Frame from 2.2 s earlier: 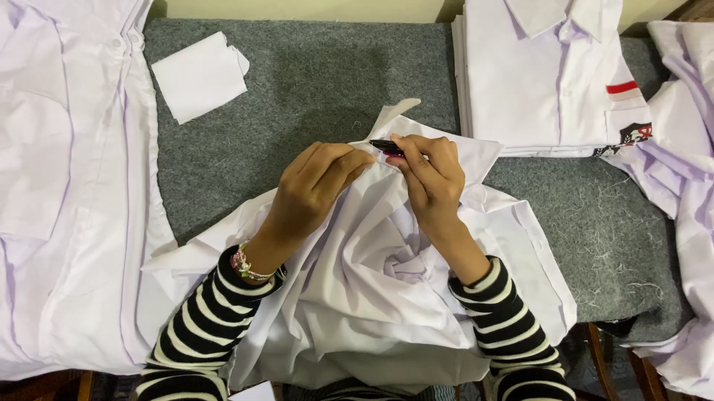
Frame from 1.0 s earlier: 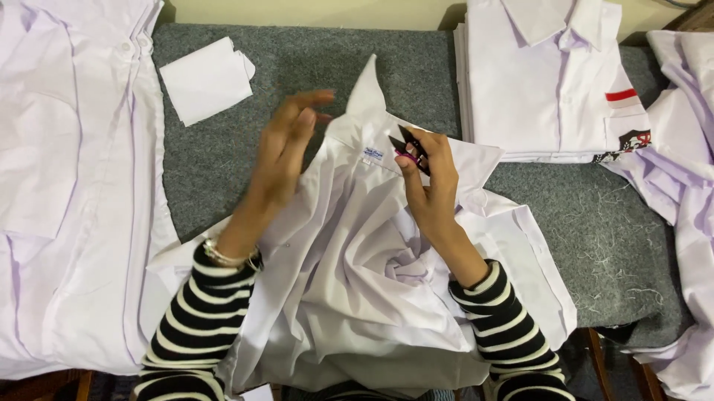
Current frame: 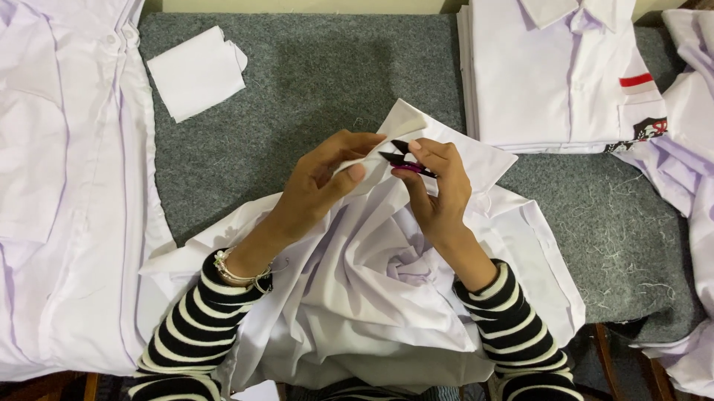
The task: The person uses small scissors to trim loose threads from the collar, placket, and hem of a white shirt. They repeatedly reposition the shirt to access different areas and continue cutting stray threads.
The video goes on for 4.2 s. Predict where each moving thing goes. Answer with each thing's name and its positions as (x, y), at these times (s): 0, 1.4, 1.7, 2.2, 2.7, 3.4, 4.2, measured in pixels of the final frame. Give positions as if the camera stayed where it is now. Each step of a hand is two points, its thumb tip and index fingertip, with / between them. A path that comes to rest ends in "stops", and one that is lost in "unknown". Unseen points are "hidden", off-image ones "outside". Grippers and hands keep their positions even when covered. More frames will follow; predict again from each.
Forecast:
black and pink thread snips: (408, 162) (382, 181) stops
left hand: (364, 163)/(384, 140) (351, 143)/(349, 190) (348, 144)/(349, 184) (349, 145)/(350, 180) (349, 149)/(352, 179) stops
right hand: (395, 163)/(412, 143) (372, 185)/(379, 164) (372, 187)/(379, 167) (377, 186)/(382, 168) (374, 187)/(379, 169) (378, 185)/(384, 166) (376, 183)/(379, 160)

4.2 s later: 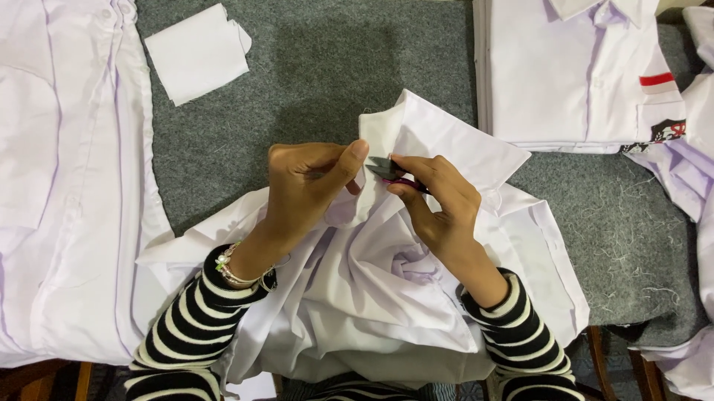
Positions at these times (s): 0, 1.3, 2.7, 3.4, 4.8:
white collared shirt: (378, 256) (378, 257) (382, 241) (384, 233) (398, 234)
black and pink thread snips: (396, 176) (417, 166) (539, 110) (550, 116) (567, 118)
left hand: (365, 147)/(366, 175) (362, 145)/(367, 168) (208, 48)/(199, 45) (264, 93)/(235, 70) (439, 159)/(442, 142)
right hand: (388, 179)/(392, 155) (404, 169)/(407, 150) (527, 96)/(533, 135) (505, 121)/(529, 132) (536, 95)/(552, 127)

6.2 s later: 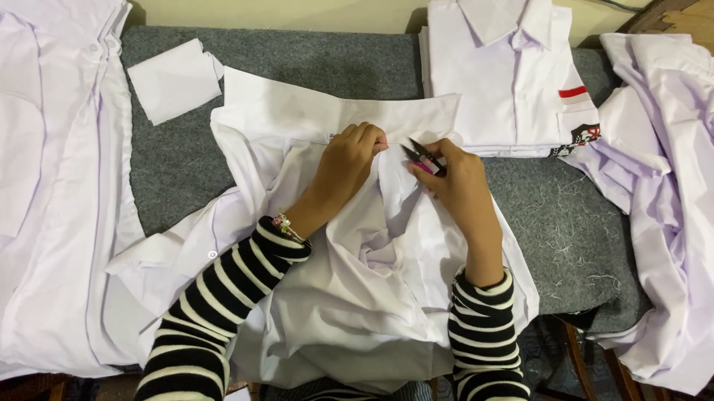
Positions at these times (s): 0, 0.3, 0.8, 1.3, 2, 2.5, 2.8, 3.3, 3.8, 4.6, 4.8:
black and pink thread snips: (425, 159) (415, 157) (418, 161) (415, 160) (416, 161) (413, 160) (414, 161) (416, 153) (404, 153) (353, 181) (343, 154)
left hand: (386, 142)/(378, 147) (387, 141)/(378, 146) (385, 141)/(378, 147) (387, 143)/(380, 149) (384, 143)/(381, 150) (382, 146)/(381, 153) (381, 147)/(382, 152) (204, 75)/(220, 72) (169, 99)/(178, 92) (297, 127)/(296, 100) (289, 121)/(291, 99)
right hand: (411, 168)/(427, 153) (402, 169)/(413, 156) (403, 166)/(414, 154) (403, 162)/(414, 156) (402, 160)/(414, 156) (404, 158)/(411, 155) (405, 160)/(412, 157) (404, 155)/(413, 140) (387, 160)/(401, 134) (352, 183)/(342, 178) (336, 163)/(336, 155)

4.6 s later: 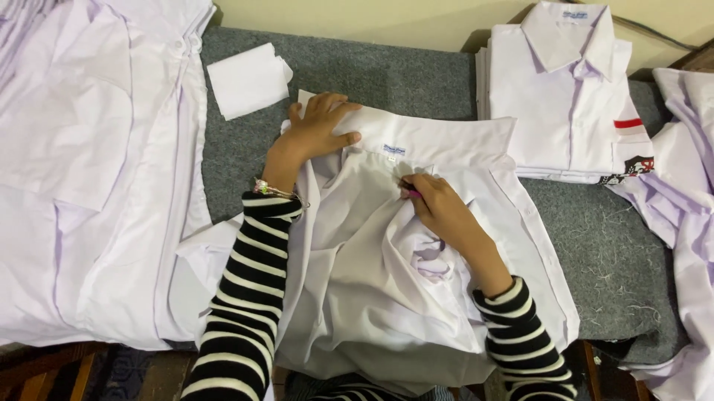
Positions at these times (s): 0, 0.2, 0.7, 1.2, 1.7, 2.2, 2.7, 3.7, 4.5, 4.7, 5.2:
black and pink thread snips: (411, 190) (402, 164) (403, 156) (426, 102) (368, 142) (374, 142) (364, 147) (360, 145) (353, 155) (352, 152) (360, 141)
left hand: (359, 134)/(359, 109) (351, 128)/(353, 108) (350, 143)/(350, 119) (354, 145)/(346, 142) (352, 154)/(350, 141) (350, 147)/(347, 143) (327, 130)/(342, 133) (334, 136)/(342, 134) (339, 139)/(339, 133) (339, 140)/(339, 133) (349, 152)/(343, 137)
right hand: (409, 192)/(401, 187) (395, 172)/(394, 165) (395, 165)/(398, 161) (407, 100)/(401, 94) (356, 174)/(367, 151) (358, 169)/(369, 153) (352, 154)/(357, 148) (352, 148)/(352, 145) (355, 154)/(351, 149) (354, 151)/(351, 145) (359, 144)/(356, 137)

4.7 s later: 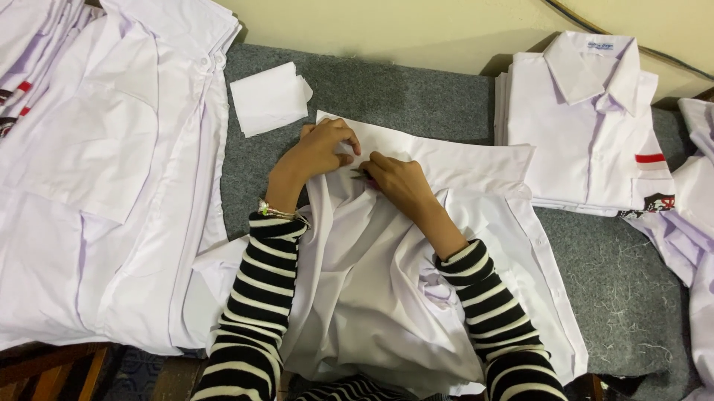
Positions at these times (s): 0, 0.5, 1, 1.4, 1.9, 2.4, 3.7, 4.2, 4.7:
black and pink thread snips: (367, 174) (375, 163) (380, 164) (395, 148) (394, 169) (396, 172) (383, 167) stops
left hand: (355, 162)/(355, 155) (364, 175)/(359, 159) (363, 171)/(359, 163) (370, 165)/(363, 159) (367, 158)/(360, 157) (368, 177)/(363, 167) (363, 158)/(358, 157) stops
right hand: (370, 174)/(367, 167) (374, 166)/(371, 158) (374, 164)/(371, 158) (385, 158)/(385, 136) (387, 184)/(385, 160) (391, 183)/(385, 163) (382, 177)/(379, 161) stops

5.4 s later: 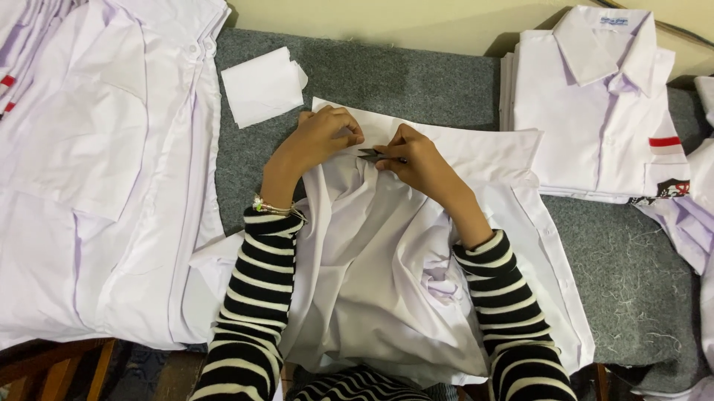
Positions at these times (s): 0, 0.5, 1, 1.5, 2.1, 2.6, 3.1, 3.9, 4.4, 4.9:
white collared shirt: (411, 255) (411, 256) (409, 256) (409, 256) (411, 256) (413, 253) (429, 264) (424, 266) stops
black and pink thread snips: (379, 155) (380, 158) (380, 156) (452, 147) (553, 134) (558, 132) (642, 134) (534, 117) (544, 97) (480, 123)
left hand: (364, 138)/(359, 140) (362, 138)/(360, 141) (352, 127)/(354, 123) (264, 107)/(272, 79) (395, 152)/(399, 133) (360, 119)/(348, 88) (341, 93)/(333, 85) (331, 113)/(319, 95) (330, 105)/(313, 93) (337, 111)/(315, 100)
right hand: (377, 167)/(375, 151) (379, 167)/(376, 153) (378, 163)/(375, 149) (434, 111)/(429, 106) (533, 137)/(546, 167) (530, 156)/(549, 152) (586, 159)/(617, 159) (482, 138)/(505, 133) (519, 101)/(537, 91) (442, 150)/(463, 129)

